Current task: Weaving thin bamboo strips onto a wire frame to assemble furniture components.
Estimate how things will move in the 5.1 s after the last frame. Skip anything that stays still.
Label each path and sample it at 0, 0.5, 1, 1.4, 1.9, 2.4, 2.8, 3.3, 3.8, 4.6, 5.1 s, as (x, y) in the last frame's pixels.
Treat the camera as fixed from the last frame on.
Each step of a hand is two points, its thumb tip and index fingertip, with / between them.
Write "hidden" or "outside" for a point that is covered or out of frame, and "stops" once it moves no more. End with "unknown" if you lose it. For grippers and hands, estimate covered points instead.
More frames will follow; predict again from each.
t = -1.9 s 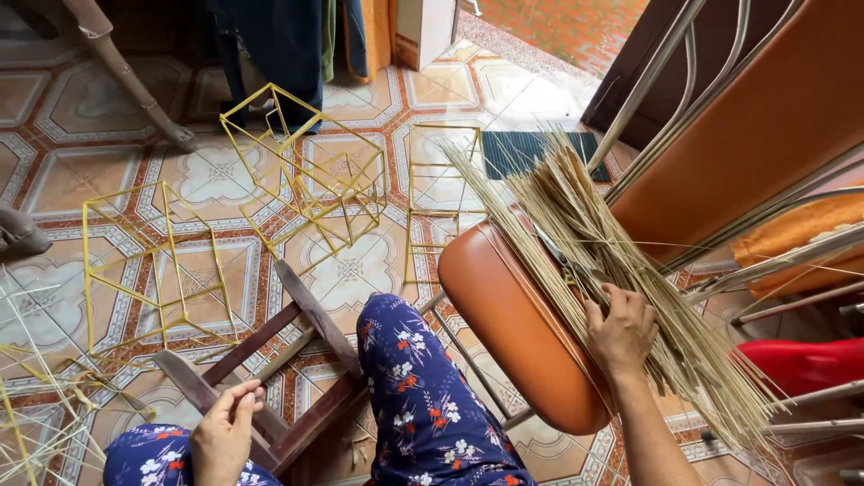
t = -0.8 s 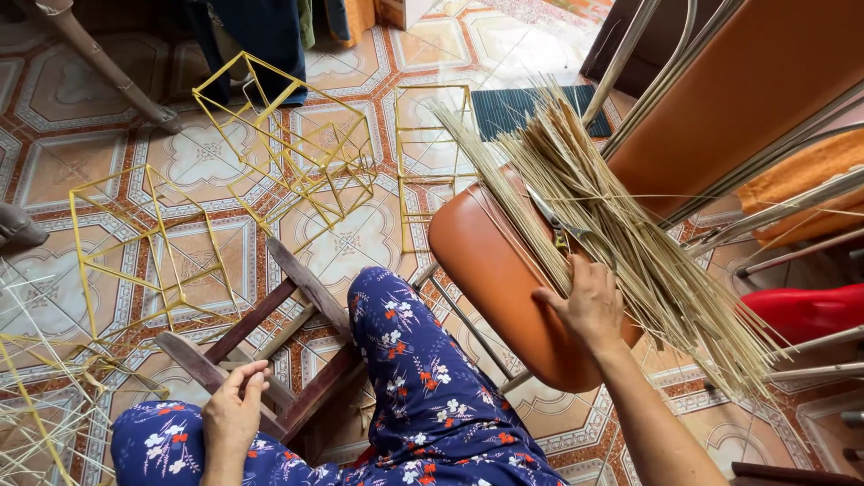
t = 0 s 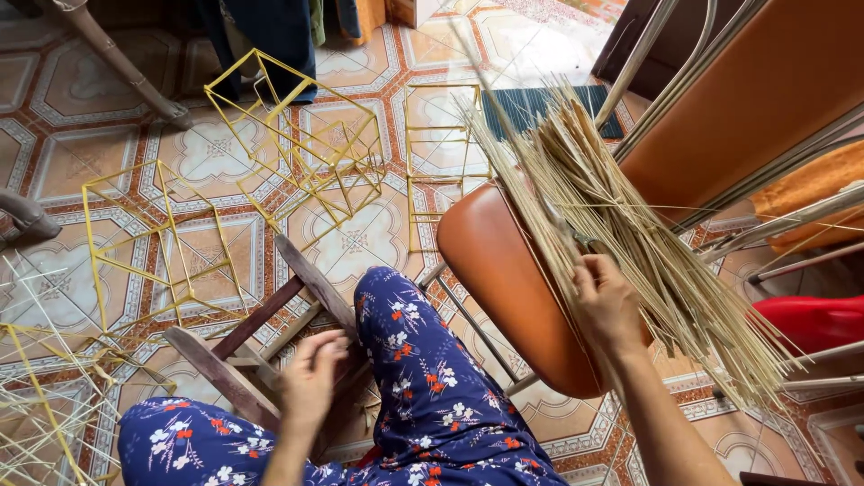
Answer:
bundle of thin pale bamboo strips: (560, 263) (571, 282) (596, 305) (573, 299) (547, 299) (529, 312) (486, 299) (481, 303) (456, 292) (404, 248) (183, 235)
metal scissors: (567, 229) (567, 229) (567, 229) (567, 229) (567, 229) (567, 229) (567, 229) (567, 229) (550, 251) (552, 254) (581, 279)
single thin bamboo tying strip: hidden hidden hidden hidden hidden hidden hidden hidden (509, 268) (490, 242) hidden
left hand: (333, 344)/(340, 333) (502, 313)/(500, 300) (539, 284)/(532, 300) (580, 298)/(543, 314) (528, 294)/(517, 305) (500, 293)/(501, 304) (502, 302)/(467, 289) (496, 303)/(493, 304) (471, 283)/(475, 285) (419, 242)/(429, 232) (227, 221)/(236, 212)
right hand: (578, 270)/(578, 265) (575, 305)/(570, 288) (603, 311)/(602, 308) (572, 320)/(570, 317) (574, 316)/(570, 313) (541, 331)/(552, 314) (558, 295)/(562, 276) (520, 328)/(521, 321) (570, 273)/(583, 254) (564, 295)/(552, 273) (582, 313)/(596, 272)

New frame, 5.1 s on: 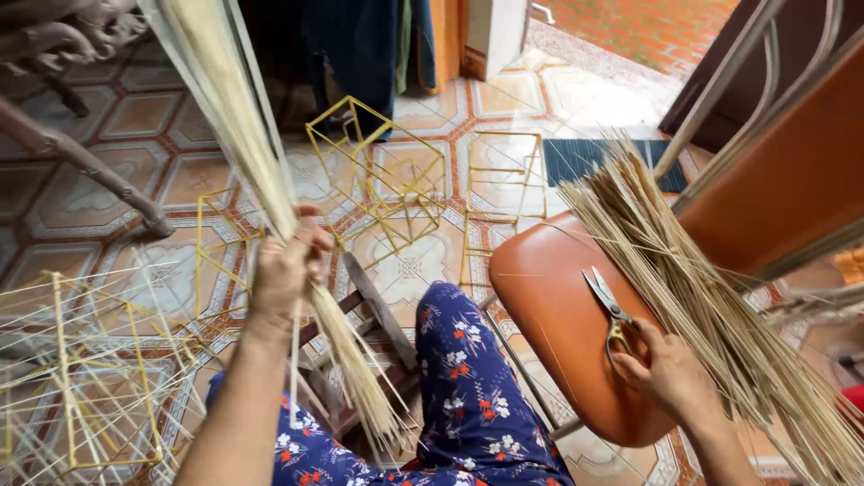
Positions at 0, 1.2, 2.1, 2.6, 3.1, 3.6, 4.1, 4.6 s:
bundle of thin pale bamboo strips: (283, 223) (426, 212) (572, 120) (501, 139) (332, 160) (362, 242) (358, 305) (351, 318)
metal scissors: (617, 317) (633, 341) stops
single thin bamboo tying strip: hidden hidden (665, 245) (668, 252) (509, 293) (368, 329) (285, 415) (321, 449)
left hand: (314, 218)/(322, 213) (439, 263)/(449, 268) (615, 157)/(603, 150) (522, 171)/(528, 184) (343, 212)/(357, 234) (343, 362)/(348, 382) (326, 441)/(313, 399) outside/(310, 431)
right hand: (617, 354)/(634, 316) (589, 265)/(568, 257) (727, 269)/(696, 255) (718, 275)/(685, 258) (547, 279)/(535, 272) (385, 333)/(374, 332) (362, 408)/(340, 421) (330, 452)/(325, 450)

